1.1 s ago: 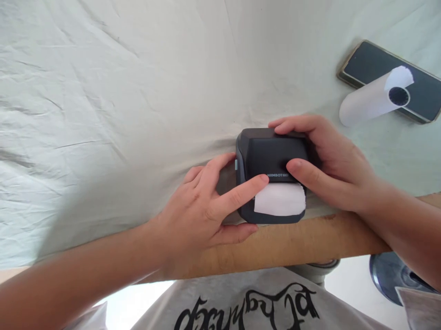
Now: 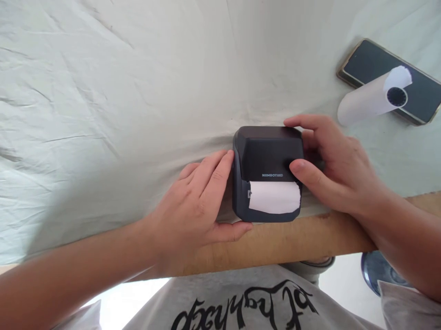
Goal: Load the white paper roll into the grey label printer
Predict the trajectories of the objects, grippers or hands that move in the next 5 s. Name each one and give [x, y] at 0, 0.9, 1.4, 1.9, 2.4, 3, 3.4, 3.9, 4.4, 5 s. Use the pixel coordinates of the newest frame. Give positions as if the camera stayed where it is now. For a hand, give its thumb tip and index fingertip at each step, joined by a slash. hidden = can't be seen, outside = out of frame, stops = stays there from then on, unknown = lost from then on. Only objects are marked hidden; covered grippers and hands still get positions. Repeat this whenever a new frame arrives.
grey label printer: [267, 173] [267, 173] [268, 171] [269, 166] [263, 160] [266, 165] [271, 165] [271, 171] [270, 171] [271, 176]
left hand: [252, 220]/[245, 148] [251, 225]/[244, 153] [248, 219]/[247, 152] [266, 221]/[235, 143] [271, 227]/[228, 139] [265, 225]/[239, 146] [262, 227]/[244, 148] [255, 218]/[245, 152] [253, 217]/[240, 151] [252, 212]/[239, 146]
right hand: [280, 168]/[275, 132] [280, 162]/[274, 130] [284, 163]/[275, 130] [289, 160]/[281, 128] [272, 148]/[271, 122] [276, 152]/[275, 128] [281, 155]/[278, 131] [283, 162]/[278, 129] [275, 182]/[277, 127] [302, 132]/[321, 136]

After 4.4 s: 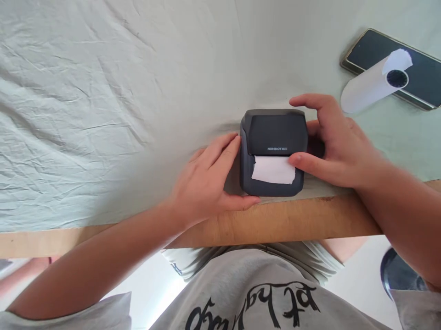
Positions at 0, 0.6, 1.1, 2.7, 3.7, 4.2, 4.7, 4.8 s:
grey label printer: [274, 152] [273, 154] [271, 148] [273, 147] [271, 148] [270, 170] stops
white paper roll with narrow core: [274, 170] [274, 170] [278, 133] [320, 113] stops
white paper roll with wide core: [376, 84] hidden hidden [353, 86] [350, 90] [353, 90] [409, 117] [301, 164]
left hand: [256, 197]/[245, 135] [256, 193]/[244, 130] [254, 191]/[243, 132] [255, 190]/[239, 131] [249, 188]/[256, 151] [246, 208]/[254, 177] [251, 211]/[248, 156] [254, 212]/[249, 157]
right hand: [277, 161]/[280, 111] [300, 105]/[318, 108] [277, 131]/[272, 110] [341, 107]/[365, 63] [319, 108]/[334, 78] [321, 108]/[338, 76] [349, 138]/[390, 51] [298, 171]/[287, 160]

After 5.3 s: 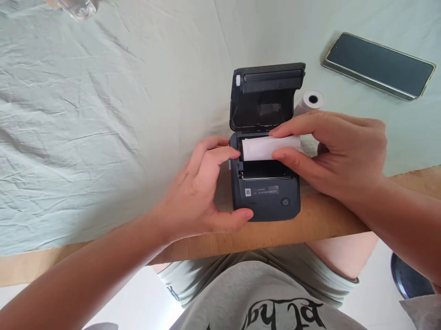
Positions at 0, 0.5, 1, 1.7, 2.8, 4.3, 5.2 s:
grey label printer: [265, 172] [265, 173] [264, 171] [265, 173] [260, 164] stops
white paper roll with wide core: [270, 148] [263, 158] [266, 172] hidden [262, 176] stops
left hand: [248, 213]/[237, 152] [248, 212]/[243, 152] [244, 214]/[257, 187] unknown
right hand: [269, 145]/[268, 147] [265, 162]/[292, 164] [299, 137]/[295, 149] [275, 151]/[328, 161] [273, 155]/[304, 158] [286, 136]/[306, 159] [280, 137]/[307, 160]

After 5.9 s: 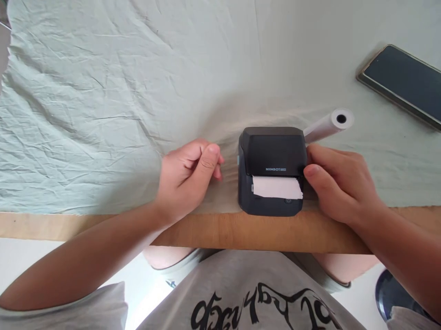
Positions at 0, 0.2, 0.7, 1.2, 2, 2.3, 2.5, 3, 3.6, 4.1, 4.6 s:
white paper roll with wide core: [277, 188] [277, 188] [277, 188] [277, 188] [277, 188] [277, 188] [277, 188] [277, 188] [274, 161] [320, 133] [366, 104]
left hand: [224, 142]/[221, 170] [233, 168]/[238, 164] [256, 210]/[250, 155] [256, 210]/[249, 153] [256, 214]/[250, 157] [257, 214]/[248, 156] [259, 213]/[247, 156] [258, 211]/[245, 155] stops
right hand: [296, 163]/[323, 182] [283, 176]/[314, 182] [285, 172]/[320, 185] [290, 170]/[321, 186] [288, 171]/[320, 185] [288, 168]/[321, 184] [287, 169]/[325, 186] [315, 142]/[364, 163] [269, 160]/[287, 153] unknown

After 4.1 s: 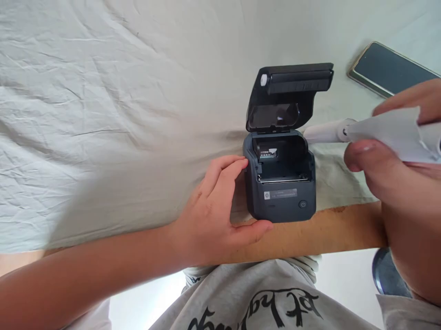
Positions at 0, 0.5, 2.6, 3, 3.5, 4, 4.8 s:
white paper roll with narrow core: [329, 132] [329, 132] [350, 143] [333, 145] [362, 135] [362, 129] [277, 170]
white paper roll with wide core: [321, 132] [361, 100] [366, 94] stops
left hand: [269, 219]/[251, 163] [266, 218]/[250, 162] [265, 220]/[251, 163] [262, 220]/[252, 163] [265, 221]/[253, 163] [263, 220]/[254, 162] [259, 216]/[277, 184]

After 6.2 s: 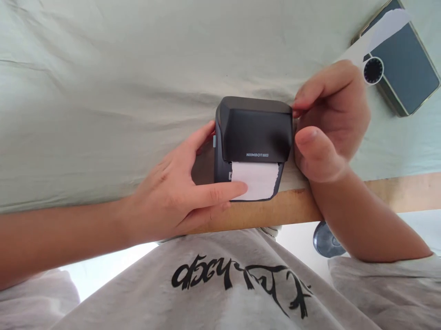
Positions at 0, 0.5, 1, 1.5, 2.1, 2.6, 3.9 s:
left hand: [221, 199]/[245, 189] [221, 195]/[241, 165] [220, 195]/[243, 162] [226, 197]/[243, 151] [225, 186]/[230, 117] [233, 219]/[223, 133] [220, 204]/[223, 139]
right hand: [297, 137]/[290, 118] [262, 145]/[304, 146] [264, 145]/[302, 157] [268, 136]/[306, 156] [296, 117]/[309, 160] [271, 164]/[312, 140] [312, 77]/[290, 92]

